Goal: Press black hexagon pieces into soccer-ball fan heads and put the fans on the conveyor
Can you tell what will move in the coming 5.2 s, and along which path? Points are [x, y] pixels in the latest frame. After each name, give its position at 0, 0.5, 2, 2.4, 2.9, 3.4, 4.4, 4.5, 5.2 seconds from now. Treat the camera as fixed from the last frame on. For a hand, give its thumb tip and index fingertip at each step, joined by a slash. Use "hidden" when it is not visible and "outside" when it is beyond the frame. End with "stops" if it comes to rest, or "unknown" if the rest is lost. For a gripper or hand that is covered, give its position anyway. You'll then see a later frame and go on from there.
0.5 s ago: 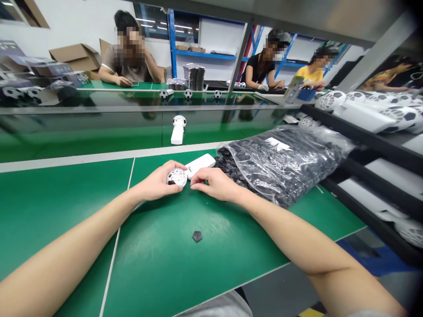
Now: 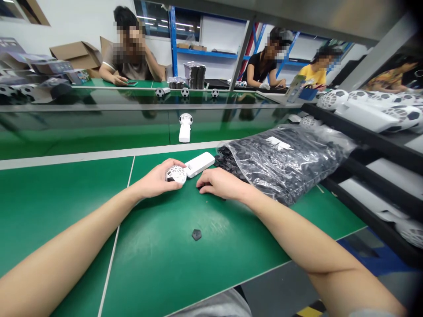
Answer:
white soccer-ball handheld fan: [189, 169] [190, 171] [182, 164] stops
black hexagon piece: [196, 234] [196, 234] [196, 234] [194, 236] [184, 215] [179, 221] [184, 199] [184, 201] hidden
left hand: [182, 184]/[185, 169] [182, 187]/[186, 172] [178, 180]/[178, 165] [171, 185]/[177, 161] stops
right hand: [201, 191]/[199, 191] [198, 185]/[194, 187] [199, 235]/[188, 223] [205, 252]/[188, 237] [185, 220]/[182, 214] [179, 229]/[173, 221] [181, 205]/[180, 201] [181, 205]/[180, 200] [182, 201]/[179, 204]

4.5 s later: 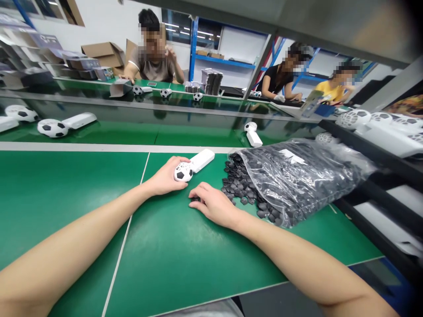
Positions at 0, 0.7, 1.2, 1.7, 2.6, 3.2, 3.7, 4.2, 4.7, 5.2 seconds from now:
right hand: [192, 203]/[191, 198] [193, 200]/[190, 202] [194, 201]/[193, 203] [196, 198]/[196, 200] [201, 193]/[201, 197] [201, 191]/[201, 195] [202, 191]/[200, 197] [201, 192]/[199, 197] [200, 193]/[199, 198] [198, 196]/[198, 200]

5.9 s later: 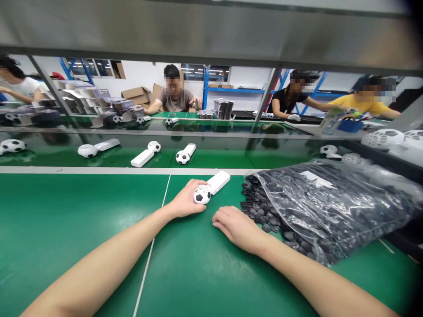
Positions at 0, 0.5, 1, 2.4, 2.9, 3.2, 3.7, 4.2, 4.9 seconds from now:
white soccer-ball handheld fan: [210, 188] [211, 188] [211, 189] [214, 188] [214, 190] [214, 189] [215, 188] [215, 188] [203, 139]
left hand: [202, 206]/[208, 185] [202, 206]/[208, 185] [202, 206]/[208, 185] [203, 205]/[208, 185] [202, 205]/[208, 185] [203, 205]/[209, 185] [203, 205]/[209, 184] [203, 205]/[208, 184] [196, 154]/[187, 142]
right hand: [215, 221]/[216, 225] [214, 224]/[215, 228] [213, 226]/[215, 229] [212, 228]/[211, 227] [211, 230]/[211, 228] [211, 229]/[209, 227] [214, 224]/[208, 222] [213, 225]/[207, 222] [210, 223]/[204, 220]

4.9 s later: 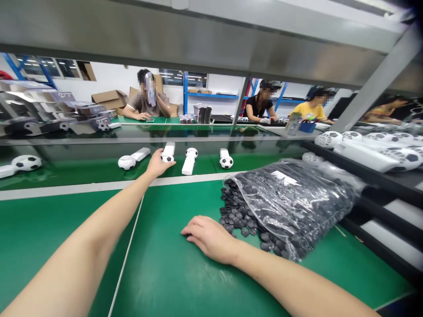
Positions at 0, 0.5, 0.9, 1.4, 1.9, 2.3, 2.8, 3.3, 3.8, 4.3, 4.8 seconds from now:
white soccer-ball handheld fan: [133, 158] [143, 158] [147, 161] [169, 220] [185, 215] [184, 217] [185, 217] [185, 220] [176, 211] [178, 210] [181, 212]
black hexagon piece: hidden hidden hidden hidden [205, 202] [190, 223] [190, 223] [191, 225] [179, 215] [180, 215] [182, 218]
black hexagon piece: hidden hidden hidden hidden hidden hidden hidden hidden hidden [204, 208] [198, 216]
left hand: [173, 162]/[164, 151] [141, 164]/[136, 155] [149, 168]/[146, 158] [163, 238]/[182, 215] [188, 227]/[189, 198] [196, 229]/[192, 202] [197, 229]/[192, 206] [190, 230]/[193, 204] [172, 212]/[192, 198] [174, 214]/[194, 201] [196, 233]/[196, 202]
right hand: [188, 239]/[182, 235] [187, 230]/[185, 229] [192, 225]/[188, 223] [199, 217]/[193, 216] [208, 203]/[205, 203] [193, 223]/[193, 223] [192, 225]/[194, 203] [207, 201]/[207, 195] [216, 201]/[215, 198] [205, 208]/[203, 208] [201, 218]/[199, 217]

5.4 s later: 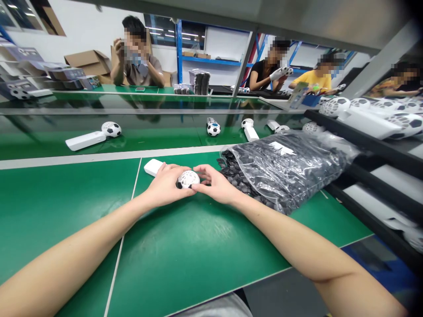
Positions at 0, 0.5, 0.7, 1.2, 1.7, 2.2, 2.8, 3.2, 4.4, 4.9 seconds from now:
white soccer-ball handheld fan: [180, 178] [181, 178] [182, 177] [184, 172] [186, 172] [187, 173] [186, 173] [187, 172] [188, 171] [192, 175]
black hexagon piece: [191, 186] [192, 189] [188, 192] [178, 185] [178, 186] [178, 187] [179, 187] [179, 187] hidden hidden
black hexagon piece: hidden hidden hidden hidden hidden [209, 175] [194, 186] [191, 187] [188, 186] [178, 184]
left hand: [195, 191]/[193, 173] [198, 197]/[194, 173] [194, 198]/[197, 176] [187, 190]/[196, 172] [189, 193]/[197, 175] [189, 196]/[198, 176] [191, 199]/[199, 176] [195, 193]/[198, 177] [193, 192]/[193, 174] [188, 191]/[193, 175]
right hand: [193, 187]/[193, 173] [213, 167]/[215, 162] [220, 169]/[220, 167] [215, 171]/[215, 173] [212, 176]/[210, 175] [210, 176]/[208, 175] [196, 187]/[194, 186] [192, 186]/[194, 185] [215, 170]/[210, 167] [204, 175]/[200, 175]

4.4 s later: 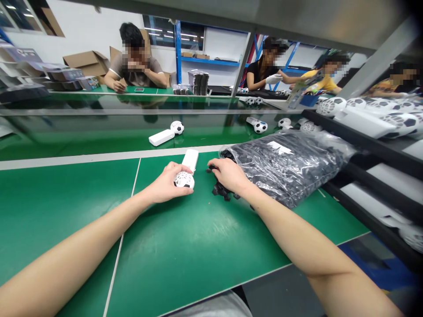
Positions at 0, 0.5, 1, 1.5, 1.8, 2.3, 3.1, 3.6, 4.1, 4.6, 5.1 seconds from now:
black hexagon piece: [187, 186] [176, 184] [175, 186] [176, 186] [176, 186] [177, 187] [176, 186] [177, 186] [174, 182] stops
black hexagon piece: hidden [200, 174] [193, 183] [188, 186] [188, 186] [188, 186] [187, 186] [188, 185] [185, 179] [184, 180] hidden
left hand: [191, 191]/[192, 174] [187, 190]/[191, 175] [183, 192]/[192, 177] [191, 191]/[191, 178] [189, 191]/[192, 178] [189, 190]/[192, 178] [189, 190]/[191, 177] [189, 189]/[190, 175] [185, 183]/[187, 172] [185, 183]/[185, 171] [186, 179]/[187, 172]
right hand: [214, 170]/[209, 167] [202, 174]/[198, 175] [195, 184]/[193, 185] [191, 187]/[190, 189] [191, 186]/[191, 188] [191, 185]/[191, 186] [188, 186]/[193, 184] [189, 184]/[196, 182] [200, 173]/[205, 171] [208, 181]/[209, 179] [208, 183]/[206, 181]

